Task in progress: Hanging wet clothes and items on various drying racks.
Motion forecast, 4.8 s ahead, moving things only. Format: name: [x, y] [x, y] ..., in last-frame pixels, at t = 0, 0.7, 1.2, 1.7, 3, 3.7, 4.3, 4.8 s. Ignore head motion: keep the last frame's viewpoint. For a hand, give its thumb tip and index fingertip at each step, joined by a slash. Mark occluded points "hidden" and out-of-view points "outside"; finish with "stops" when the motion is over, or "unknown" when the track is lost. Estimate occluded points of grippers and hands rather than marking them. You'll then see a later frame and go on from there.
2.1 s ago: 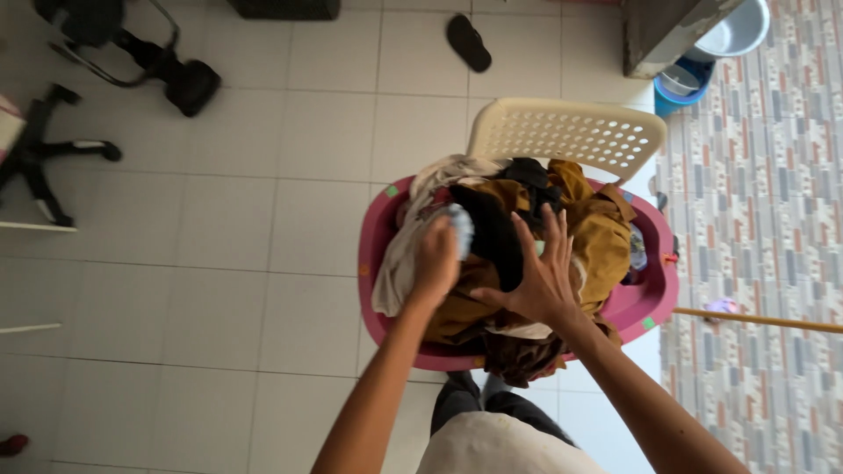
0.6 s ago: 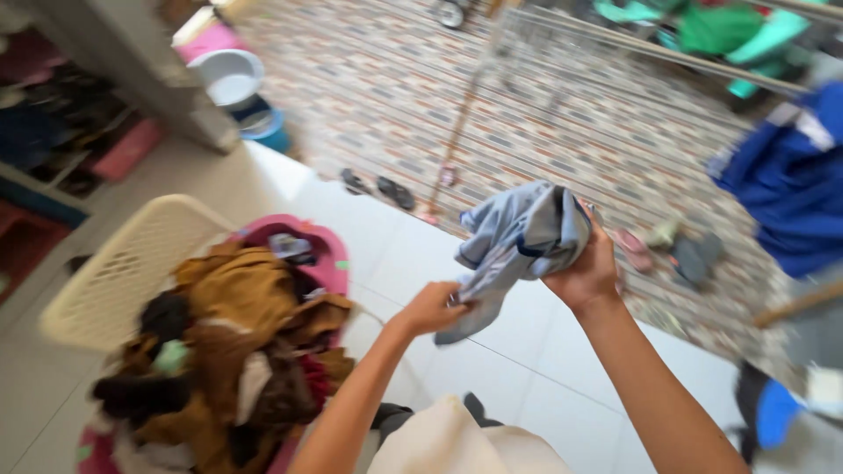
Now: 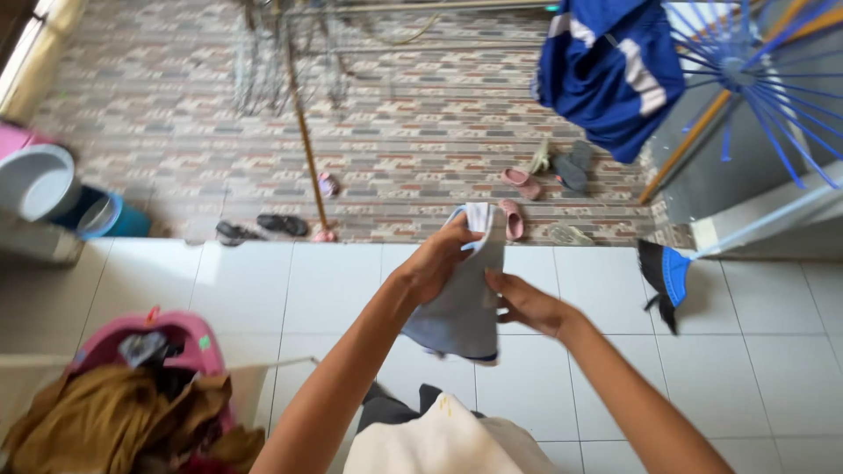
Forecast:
navy sports jersey with light blue inside: [461, 292] [503, 251] [495, 231] [516, 239] [573, 249] [569, 263] [526, 241] [502, 235]
left hand: [477, 238]/[487, 215] [456, 183]/[448, 191] [507, 234]/[505, 188] [491, 179]/[499, 158] [561, 224]/[551, 232] [576, 223]/[566, 223] [531, 203]/[530, 217] [496, 202]/[503, 218]
right hand: [488, 278]/[472, 280] [529, 231]/[528, 235] [521, 188]/[508, 195] [543, 213]/[535, 227] [624, 219]/[605, 216] [577, 247]/[585, 237] [552, 231]/[538, 235] [508, 247]/[546, 200]

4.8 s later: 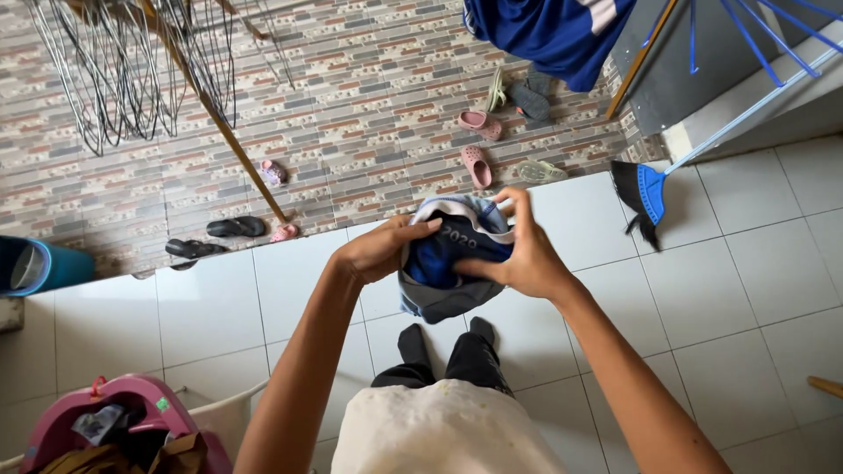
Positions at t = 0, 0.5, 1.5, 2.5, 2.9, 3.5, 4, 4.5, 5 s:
navy sports jersey with light blue inside: [452, 257] [438, 257] [471, 260] [501, 201] [504, 223] [482, 258] [550, 228] [519, 235] [519, 271]
left hand: [436, 223]/[450, 232] [442, 200]/[453, 210] [435, 231]/[430, 226] [415, 249]/[385, 232] [386, 206]/[398, 207] [484, 251]/[470, 219] [530, 189]/[532, 179] [517, 205]/[516, 202] [466, 204]/[448, 193]
right hand: [460, 272]/[492, 206] [464, 270]/[471, 238] [496, 212]/[486, 216] [576, 193]/[555, 170] [617, 217]/[622, 201] [520, 226]/[506, 214] [588, 180]/[570, 176] [556, 234]/[549, 233] [561, 205]/[539, 221]

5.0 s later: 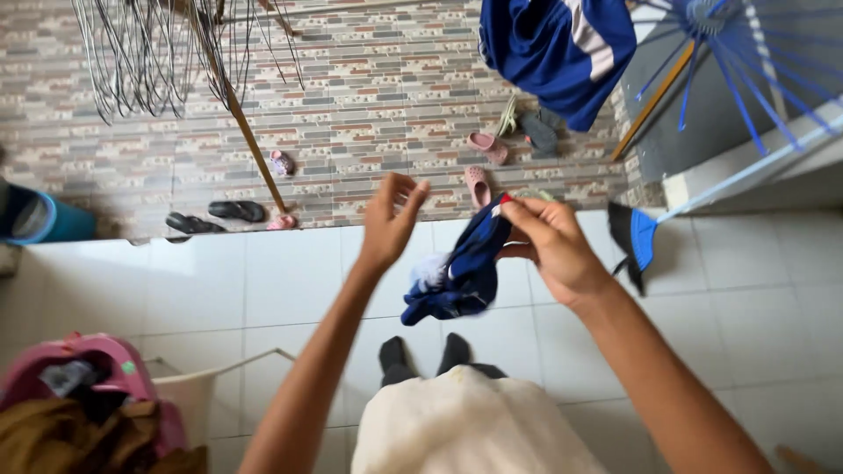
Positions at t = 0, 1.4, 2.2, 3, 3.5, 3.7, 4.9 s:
navy sports jersey with light blue inside: [465, 267] [415, 231] [548, 252] [590, 208] [518, 255] [506, 254] [495, 159]
left hand: [433, 202]/[420, 190] [427, 207]/[413, 207] [490, 257]/[476, 199] [554, 222]/[560, 228] [494, 221]/[506, 229] [496, 211]/[519, 222] [489, 184]/[489, 132]
right hand: [511, 209]/[491, 222] [501, 209]/[492, 225] [595, 160]/[595, 191] [724, 163]/[686, 152] [622, 204]/[621, 199] [533, 242]/[519, 250] [500, 204]/[533, 177]

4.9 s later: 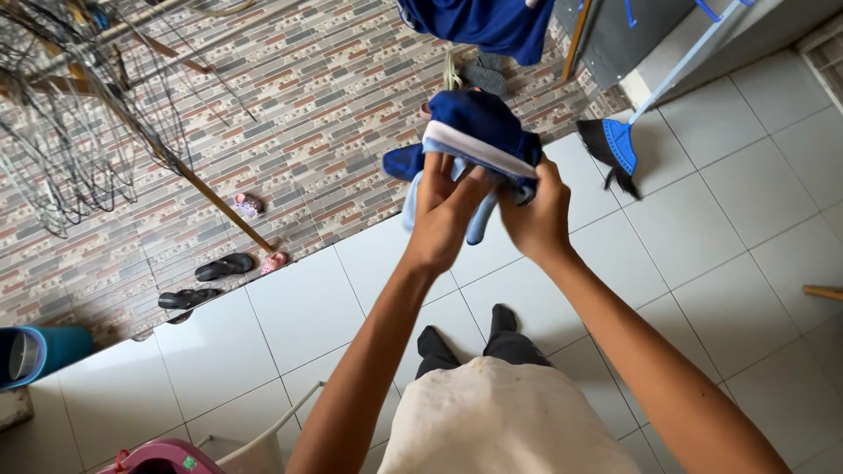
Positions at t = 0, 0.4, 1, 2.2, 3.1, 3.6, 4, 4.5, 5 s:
navy sports jersey with light blue inside: [472, 145] [497, 196] [509, 203] [497, 188] [475, 228] [431, 246] [440, 240] [426, 248] [456, 215]
left hand: [476, 172]/[457, 120] [453, 235]/[449, 191] [486, 206]/[494, 212] [517, 243]/[492, 215] [474, 263]/[468, 252] [350, 254]/[347, 236] [377, 237]/[381, 212] [369, 226]/[387, 202] [387, 254]/[390, 245]
right hand: [490, 186]/[512, 149] [542, 154]/[525, 148] [524, 211]/[565, 168] [507, 158]/[480, 173] [494, 211]/[504, 195] [498, 214]/[502, 210] [518, 221]/[523, 227] [533, 204]/[521, 178] [550, 223]/[546, 231]

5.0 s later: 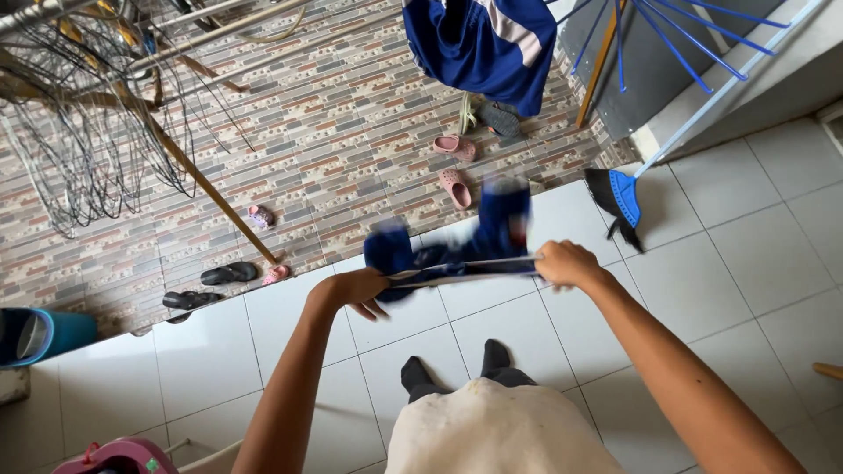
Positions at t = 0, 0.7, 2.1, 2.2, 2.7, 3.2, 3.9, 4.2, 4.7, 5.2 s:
navy sports jersey with light blue inside: [454, 250] [448, 188] [460, 220] [445, 228] [398, 248] [411, 258] [430, 311] [356, 328] [228, 252] [226, 193]
left hand: [384, 281]/[388, 273] [371, 243]/[376, 239] [377, 214]/[393, 204] [347, 200]/[361, 189] [281, 165]/[288, 165] [261, 229]/[284, 223] [316, 283]/[322, 280] [319, 275]/[316, 263] [219, 240]/[220, 229] [215, 188]/[218, 176]
right hand: [547, 268]/[543, 274] [548, 225]/[530, 219] [529, 186]/[517, 181] [540, 202]/[527, 184] [542, 199]/[525, 193] [560, 221]/[547, 211] [481, 239]/[473, 244] [331, 258]/[318, 265] [238, 157]/[250, 172] [232, 120]/[237, 143]

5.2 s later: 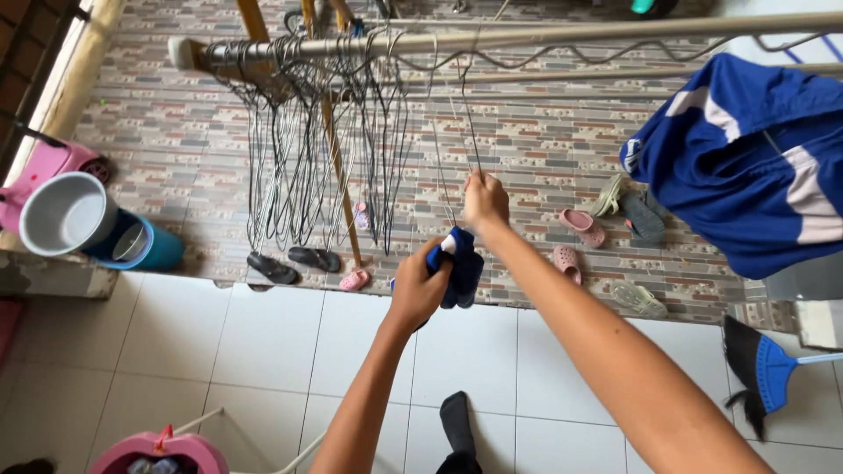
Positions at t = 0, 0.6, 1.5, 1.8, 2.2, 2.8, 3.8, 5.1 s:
navy sports jersey with light blue inside: [457, 267] [509, 329] outside outside outside outside outside outside
thin black wire hanger: [473, 138] [564, 216] outside [822, 381] outside outside outside [724, 401]
left hand: [449, 257]/[453, 243] [527, 317]/[523, 304] [610, 386]/[596, 367] [653, 430]/[651, 416] [698, 454]/[667, 438] outside outside outside
right hand: [471, 170]/[461, 193] [543, 307]/[532, 308] outside outside outside outside outside outside

